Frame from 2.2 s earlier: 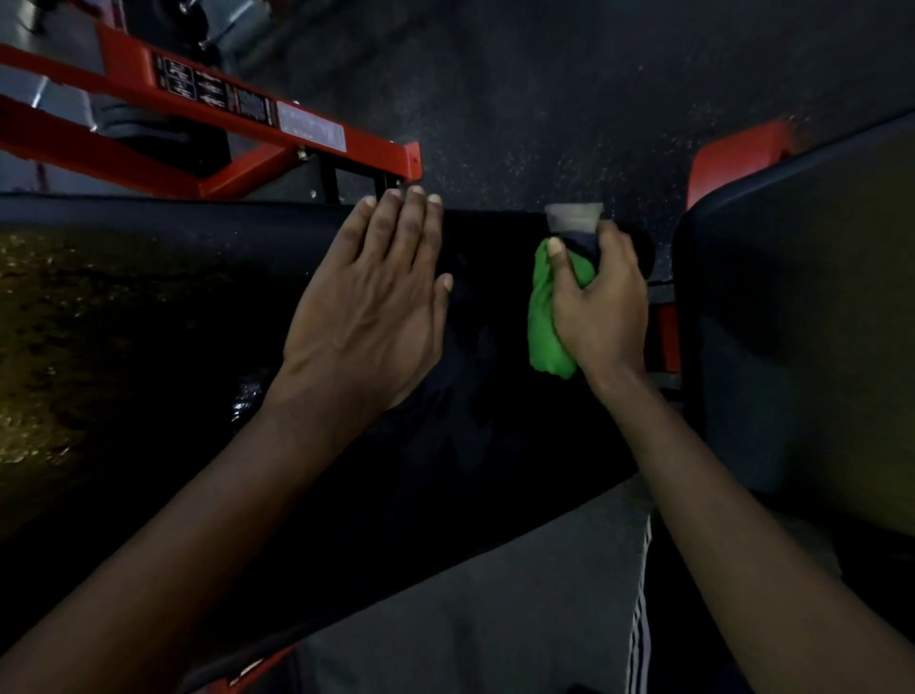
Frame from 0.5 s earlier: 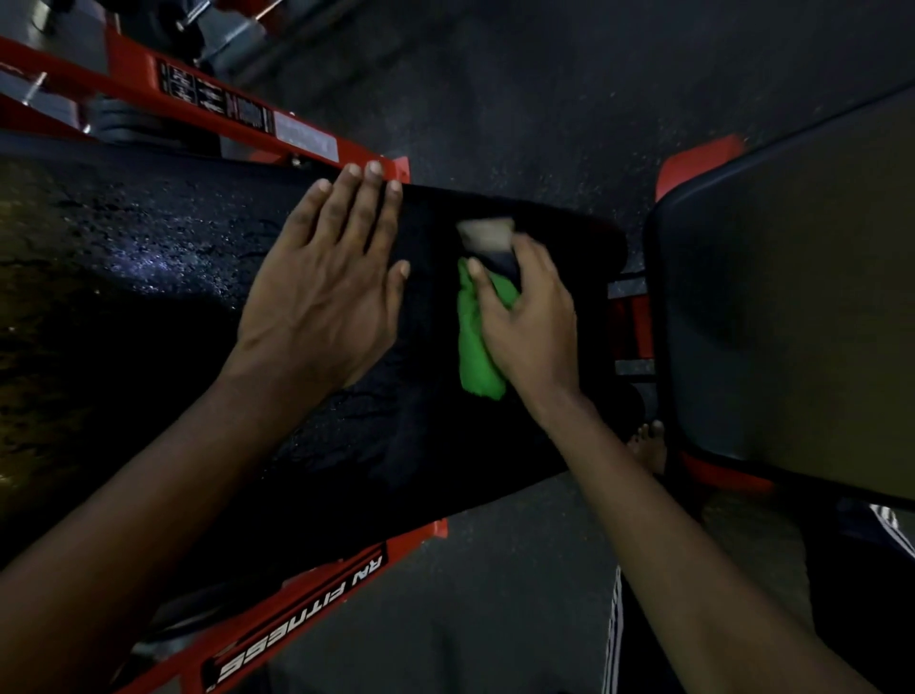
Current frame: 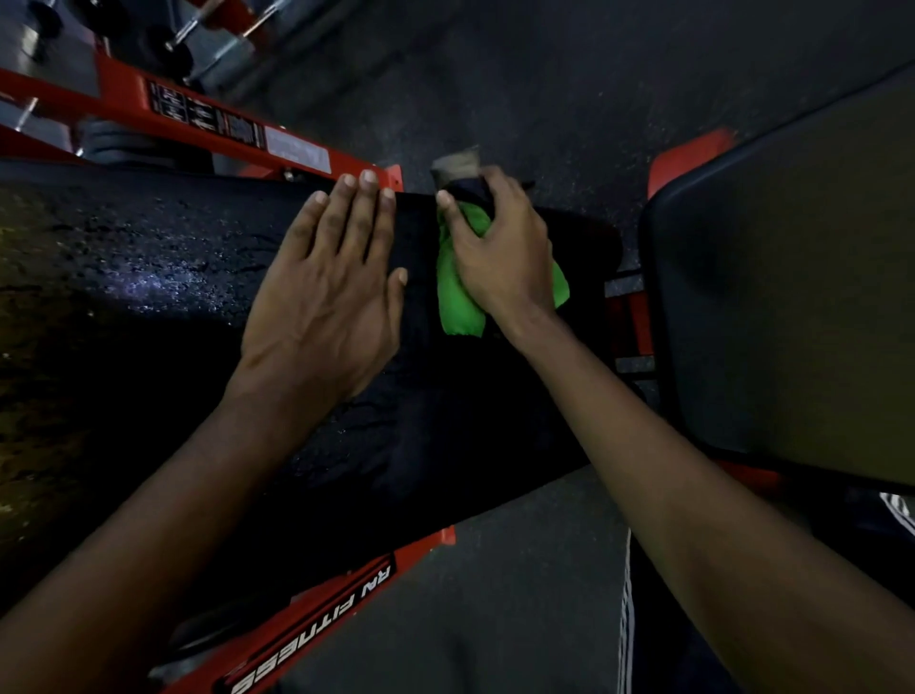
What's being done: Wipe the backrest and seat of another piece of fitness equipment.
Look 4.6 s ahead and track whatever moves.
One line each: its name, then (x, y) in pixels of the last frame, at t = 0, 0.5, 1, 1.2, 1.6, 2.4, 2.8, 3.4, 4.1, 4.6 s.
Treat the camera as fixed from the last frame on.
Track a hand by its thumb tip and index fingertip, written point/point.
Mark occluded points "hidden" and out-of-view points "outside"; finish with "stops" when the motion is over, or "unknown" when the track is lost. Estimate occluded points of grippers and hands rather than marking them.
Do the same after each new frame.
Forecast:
green cloth with black and grey pattern: (478, 255) (472, 261) (568, 365) (587, 374) (559, 369) (579, 417) (595, 408) (575, 367) (537, 264) (434, 292)
left hand: (403, 261)/(377, 174) (406, 261)/(379, 175) (420, 269)/(382, 180) (437, 282)/(384, 185) (458, 308)/(440, 215) (466, 306)/(451, 217) (468, 304)/(455, 213) (469, 303)/(448, 211) (384, 278)/(341, 179) (351, 273)/(312, 173)
right hand: (444, 191)/(463, 181) (429, 212)/(448, 191) (562, 320)/(579, 314) (586, 332)/(611, 324) (543, 327)/(561, 316) (569, 369)/(590, 354) (594, 366)/(623, 357) (565, 321)/(603, 295) (520, 210)/(548, 209) (397, 257)/(427, 206)

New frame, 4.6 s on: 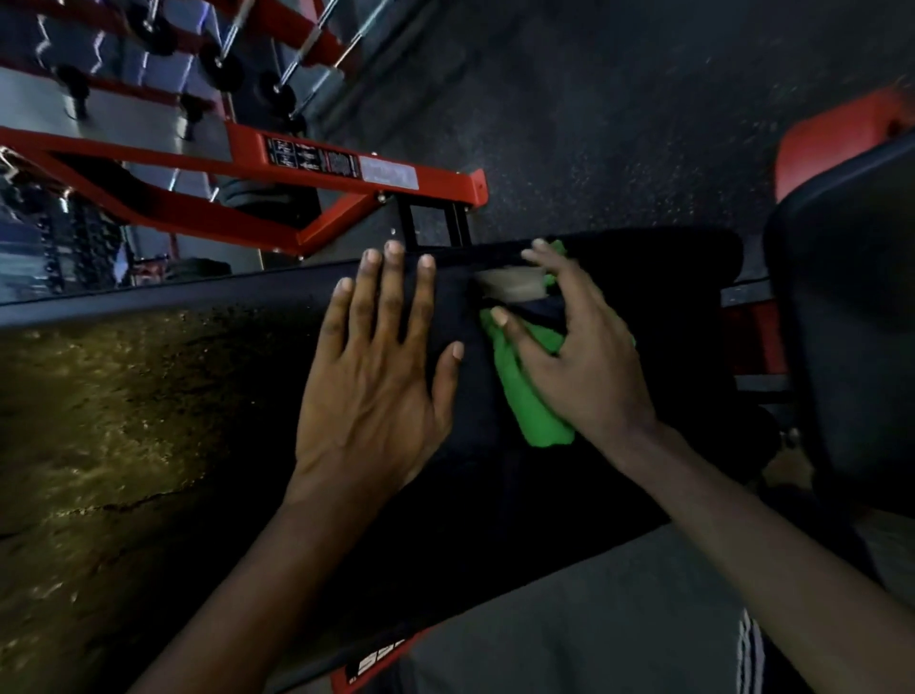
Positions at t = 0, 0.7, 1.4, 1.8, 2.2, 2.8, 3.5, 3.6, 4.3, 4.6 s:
green cloth with black and grey pattern: (533, 348) (568, 286) (535, 323) (474, 415) (454, 358) (468, 387) (397, 387) (388, 394) (311, 386) (326, 388)
left hand: (454, 341)/(415, 253) (414, 353)/(367, 268) (394, 363)/(344, 276) (291, 382)/(222, 297) (274, 380)/(197, 298) (256, 383)/(161, 302) (171, 412)/(28, 348) (174, 409)/(34, 344) (144, 432)/outside (113, 446)/outside
right hand: (496, 318)/(522, 260) (540, 238)/(568, 224) (504, 274)/(535, 246) (427, 410)/(431, 346) (412, 344)/(418, 281) (426, 371)/(429, 302) (350, 373)/(352, 305) (331, 388)/(330, 319) (272, 413)/(240, 340) (273, 403)/(255, 323)

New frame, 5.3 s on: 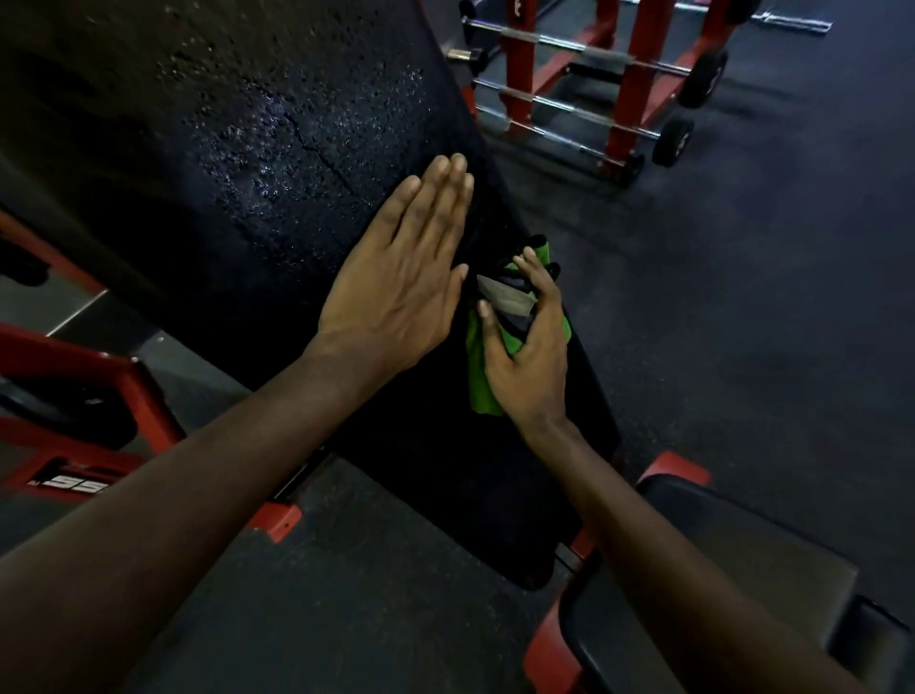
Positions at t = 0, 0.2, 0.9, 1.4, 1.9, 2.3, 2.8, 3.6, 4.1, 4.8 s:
green cloth with black and grey pattern: (513, 326) (512, 331) (523, 311) (503, 265) (520, 277) (521, 362) (448, 402) (452, 438) (446, 461) (502, 342)
left hand: (475, 256)/(469, 161) (475, 255)/(470, 160) (428, 231)/(405, 116) (428, 233)/(403, 128) (429, 234)/(405, 131) (428, 235)/(402, 131) (430, 237)/(404, 134) (405, 299)/(402, 218) (417, 309)/(420, 239) (413, 303)/(395, 217)
right hand: (486, 303)/(518, 262) (482, 317)/(512, 273) (484, 310)/(514, 253) (464, 273)/(486, 211) (472, 283)/(490, 225) (476, 387)/(484, 326) (411, 445)/(397, 379) (434, 477)/(404, 426) (421, 498)/(388, 459) (467, 354)/(475, 292)

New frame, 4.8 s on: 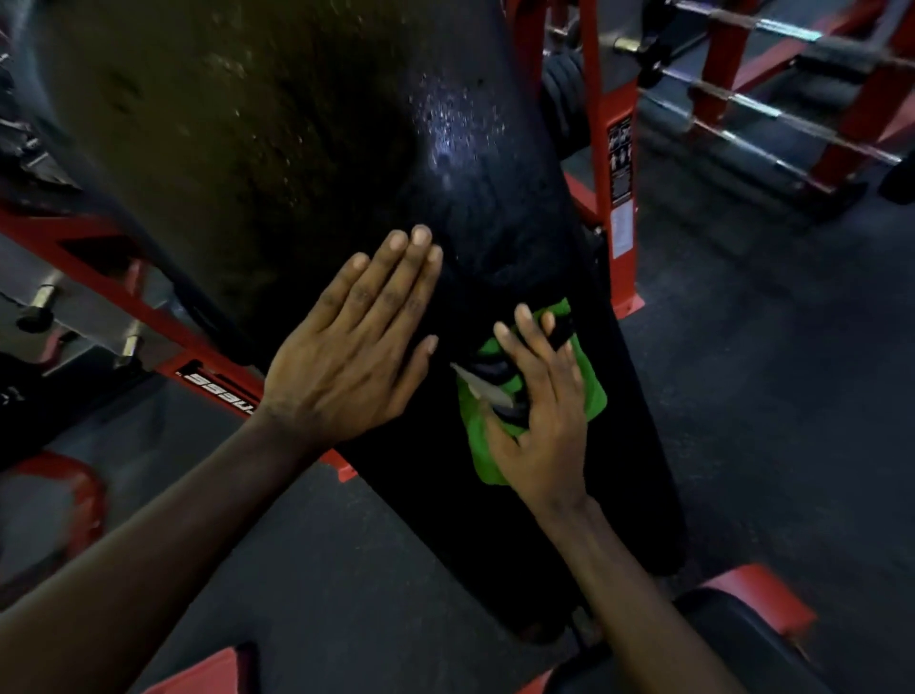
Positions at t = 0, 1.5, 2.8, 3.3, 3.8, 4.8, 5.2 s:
green cloth with black and grey pattern: (526, 389) (445, 243) (380, 396) (385, 204) (313, 63) (235, 85) (186, 58)
left hand: (427, 326)/(419, 237) (231, 169)/(200, 34) (223, 162)/(197, 35) (221, 161)/(162, 25) (222, 158)/(152, 22) (131, 117)/outside (105, 163)/outside
right hand: (488, 389)/(508, 328) (392, 233)/(431, 162) (373, 458)/(300, 393) (331, 201)/(325, 103) (240, 51)/outside (175, 103)/outside (102, 43)/outside

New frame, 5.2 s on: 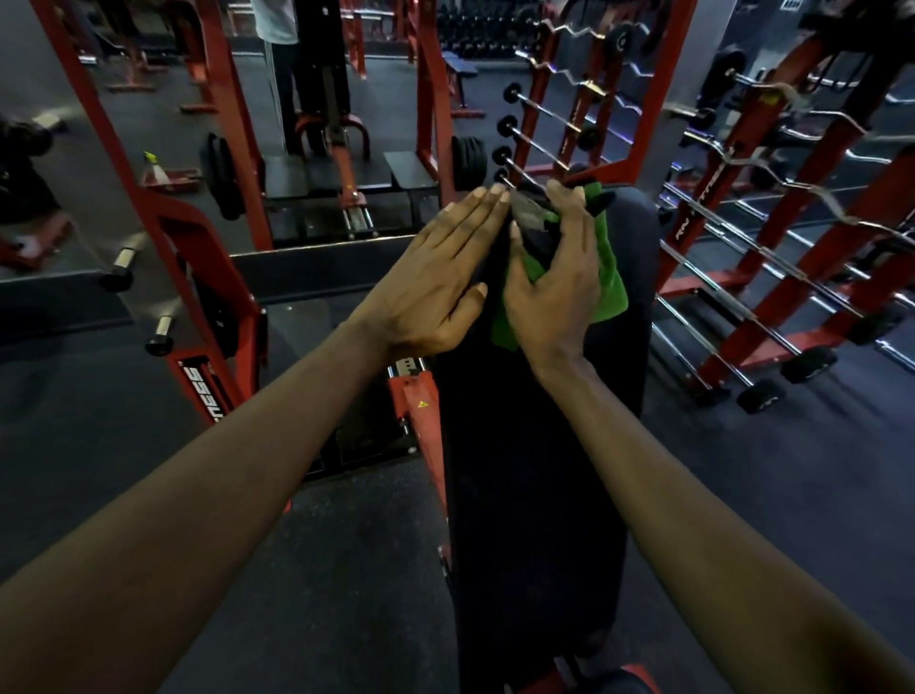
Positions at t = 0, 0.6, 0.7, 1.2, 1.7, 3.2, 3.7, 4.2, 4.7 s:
green cloth with black and grey pattern: (556, 265) (544, 309) (546, 257) (535, 246) (551, 252) (592, 270) (619, 242) (651, 274) (652, 282)
left hand: (481, 286)/(496, 201) (475, 249)/(495, 181) (475, 247)/(479, 171) (469, 242)/(473, 173) (468, 234)/(484, 187) (509, 248)/(530, 190) (516, 253)/(526, 192) (547, 223)/(548, 186) (574, 229)/(582, 172)
right hand: (518, 240)/(552, 199) (514, 269)/(541, 234) (524, 217)/(558, 189) (492, 214)/(517, 178) (505, 216)/(535, 191) (565, 257)/(588, 206) (575, 198)/(606, 170) (653, 228)/(676, 212) (667, 242)/(676, 235)

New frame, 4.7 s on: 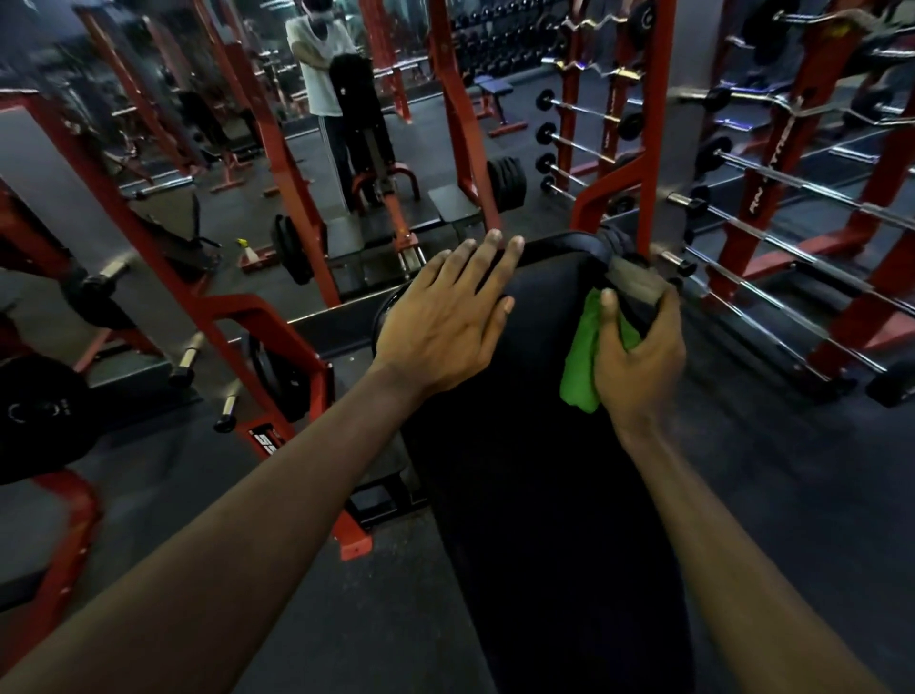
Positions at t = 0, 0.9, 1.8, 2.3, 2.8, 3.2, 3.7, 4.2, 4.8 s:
green cloth with black and grey pattern: (608, 332) (640, 398) (653, 420) (659, 449) (650, 372) (671, 464) (666, 461) (679, 502) (682, 534)
left hand: (503, 296)/(504, 236) (566, 294)/(591, 236) (574, 317)/(602, 266) (575, 331)/(606, 273) (573, 334)/(607, 278) (580, 332)/(612, 278) (572, 358)/(615, 309) (572, 362)/(614, 314) (564, 364)/(610, 331)
right hand: (610, 290)/(631, 275) (606, 366)/(629, 334) (629, 391)/(651, 362) (643, 422)/(667, 399) (640, 317)/(647, 310) (656, 427)/(674, 411) (655, 419)/(667, 408) (677, 459)/(679, 450) (679, 486)/(676, 491)

